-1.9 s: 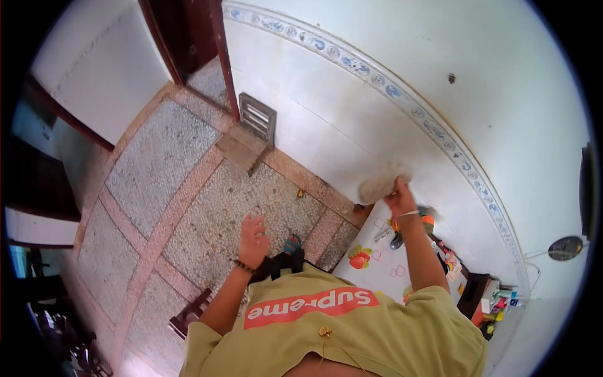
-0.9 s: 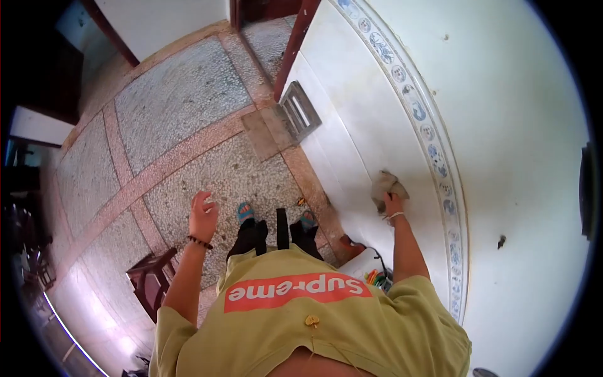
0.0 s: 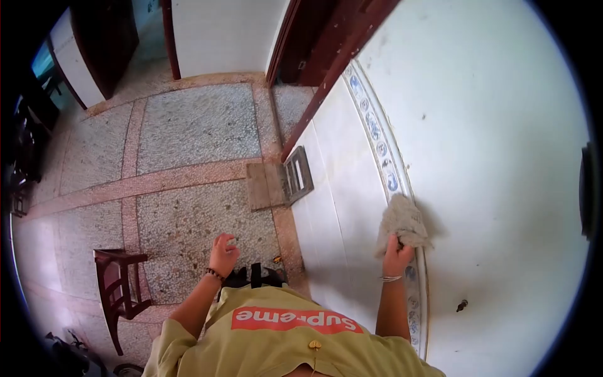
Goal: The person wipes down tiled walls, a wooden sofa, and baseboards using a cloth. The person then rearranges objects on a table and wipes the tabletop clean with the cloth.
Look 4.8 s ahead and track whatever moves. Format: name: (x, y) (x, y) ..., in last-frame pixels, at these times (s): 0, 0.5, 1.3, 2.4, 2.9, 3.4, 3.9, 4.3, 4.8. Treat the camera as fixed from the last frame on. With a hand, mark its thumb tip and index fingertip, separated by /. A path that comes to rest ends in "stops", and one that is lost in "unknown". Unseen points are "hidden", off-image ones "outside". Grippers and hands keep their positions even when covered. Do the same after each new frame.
beige cleaning cloth: (403, 224) (374, 146) (328, 154) (352, 245) (321, 147) (334, 257) (310, 138) (315, 212) (311, 110)
left hand: (235, 249)/(233, 238) (189, 235)/(186, 226) (227, 260)/(220, 251) (209, 255)/(203, 250) (208, 269)/(201, 264) (220, 269)/(214, 265) (238, 289)/(229, 283) (252, 289)/(242, 286) (244, 277)/(230, 272)
right hand: (395, 233)/(397, 226) (370, 155)/(370, 149) (330, 159)/(333, 157) (348, 242)/(353, 242) (326, 151)/(328, 146) (334, 252)/(335, 253) (312, 149)/(310, 147) (318, 211)/(317, 210) (314, 123)/(309, 114)

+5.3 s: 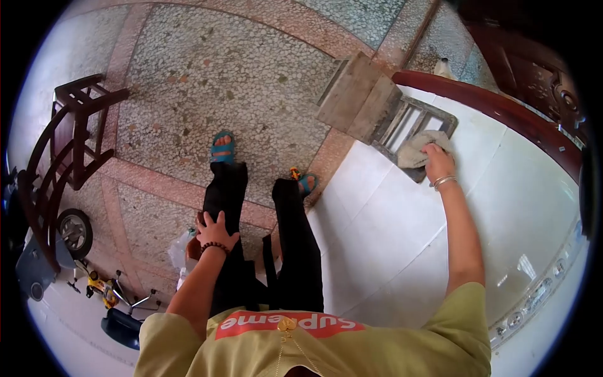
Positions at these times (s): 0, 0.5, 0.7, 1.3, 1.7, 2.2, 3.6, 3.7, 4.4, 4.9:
beige cleaning cloth: (420, 149) (378, 145) (377, 143) (322, 148) (275, 161) (361, 87) (388, 84) (387, 85) (396, 88) (403, 91)
small weathered wooden chair: (382, 111) (384, 111) (384, 112) (352, 114) (305, 130) (295, 136) stops
left hand: (236, 236)/(220, 213) (235, 240)/(221, 218) (234, 241)/(221, 219) (229, 242)/(217, 220) (229, 241)/(216, 220) (231, 239)/(219, 217) (252, 209)/(238, 185) (254, 207)/(239, 184) (235, 210)/(225, 186) (243, 219)/(229, 197)
right hand: (433, 159)/(427, 151) (395, 165)/(393, 154) (395, 160)/(396, 149) (337, 166)/(338, 163) (282, 185)/(283, 182) (418, 148)/(414, 128) (389, 97)/(388, 95) (385, 100)/(384, 98) (314, 224)/(314, 220) (400, 107)/(401, 103)

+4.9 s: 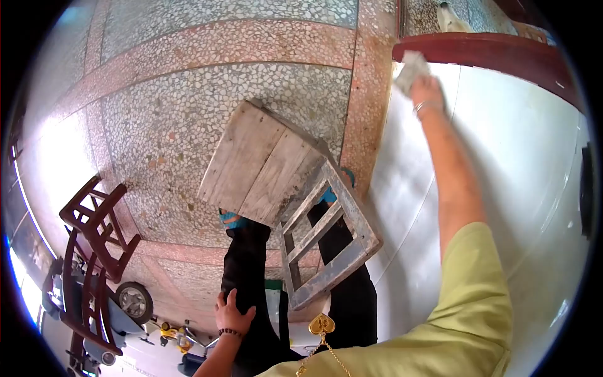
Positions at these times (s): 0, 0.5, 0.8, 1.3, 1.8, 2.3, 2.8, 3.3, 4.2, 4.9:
beige cleaning cloth: (411, 72) (413, 79) (414, 85) (414, 85) (382, 290) (456, 50) (436, 56) (386, 313) (384, 359) hidden
right hand: (415, 96)/(416, 90) (383, 225)/(385, 220) (415, 110)/(416, 106) (422, 105)/(423, 103) (387, 281)/(387, 278) (460, 87)/(459, 85) (442, 81)/(441, 81) (392, 305)/(392, 300) (377, 357)/(382, 343) unknown

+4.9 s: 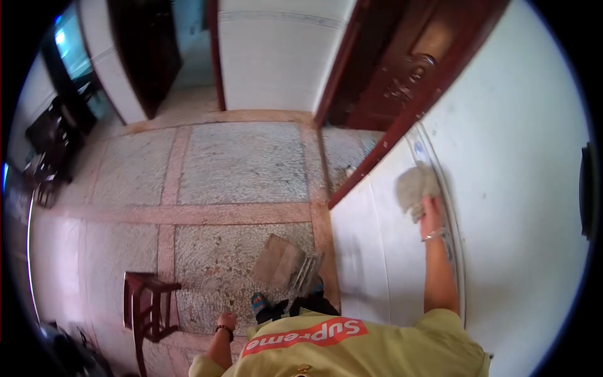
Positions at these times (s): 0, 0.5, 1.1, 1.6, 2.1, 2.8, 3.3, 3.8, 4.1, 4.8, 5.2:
beige cleaning cloth: (416, 188) (361, 240) (318, 311) (323, 363) (323, 364) (325, 356) (332, 328) (254, 373) outside (404, 337) outside
left hand: (233, 313)/(232, 314) (256, 317)/(249, 316) (182, 250)/(181, 251) (223, 278)/(219, 273) (242, 284)/(238, 277) (284, 243)/(282, 240) (332, 231)/(332, 231) (334, 303)/(332, 300) (318, 351)/(318, 350) (404, 333)/(405, 332) (436, 373)/(440, 373)
right hand: (427, 198)/(424, 193) (363, 242)/(364, 237) (318, 320)/(327, 315) (312, 367)/(319, 365) (321, 372)/(328, 369) (326, 356)/(327, 355) (320, 347)/(318, 346) outside outside outside outside

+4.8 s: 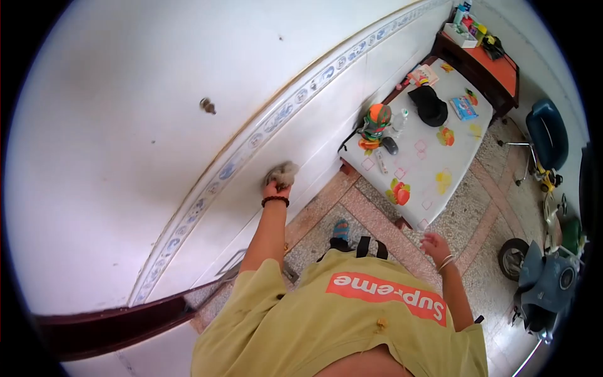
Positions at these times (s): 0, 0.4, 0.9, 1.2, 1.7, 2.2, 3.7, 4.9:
beige cleaning cloth: (281, 174) (295, 123) (345, 125) (389, 193) (407, 192) (475, 220) hidden (491, 144)
left hand: (276, 180)/(275, 175) (285, 132)/(284, 121) (346, 128)/(347, 119) (385, 193)/(390, 186) (403, 190)/(408, 181) (471, 227)/(474, 217) unknown
right hand: (424, 243)/(425, 235) (410, 244)/(410, 240) (422, 256)/(423, 253) (420, 243)/(421, 240) (455, 245)/(453, 244) (497, 270)/(494, 269) (533, 225)/(532, 223) (486, 113)/(480, 110)

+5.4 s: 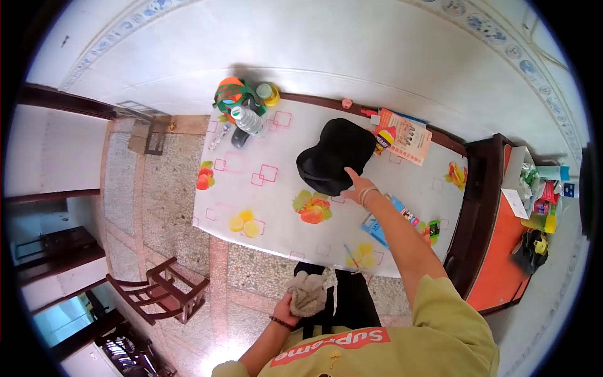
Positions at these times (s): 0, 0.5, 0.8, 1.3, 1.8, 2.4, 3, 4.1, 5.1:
beige cleaning cloth: (307, 293) (287, 281) (287, 278) hidden hidden (318, 272) (299, 274) (299, 260) (339, 137)
black baseball cap: (334, 156) (262, 185) (271, 190) stops
orange booklet with blue edge: (404, 136) (404, 136) (404, 136) (405, 137) (401, 137) (369, 167) (305, 135) (292, 138) (292, 138)
ice-cream-shaped toy with pink top: (384, 139) (384, 139) (384, 139) (384, 139) (384, 139) (330, 153) (257, 148) (250, 147) (250, 147)
small red plastic item: (367, 112) (367, 112) (367, 112) (367, 112) (367, 112) (339, 126) (283, 103) (279, 107) (279, 107)
small white block: (375, 120) (375, 120) (375, 120) (375, 120) (375, 120) (342, 137) (278, 107) (270, 107) (270, 107)
left hand: (292, 289)/(304, 283) (272, 278)/(285, 272) (273, 275)/(286, 269) unknown
right hand: (345, 193)/(348, 174) (248, 206)/(256, 202) (268, 215)/(262, 194) (418, 151)/(430, 150) (416, 138)/(429, 138) (393, 170)/(393, 164) (328, 132)/(336, 130) (305, 137)/(299, 121) (337, 151)/(336, 134)

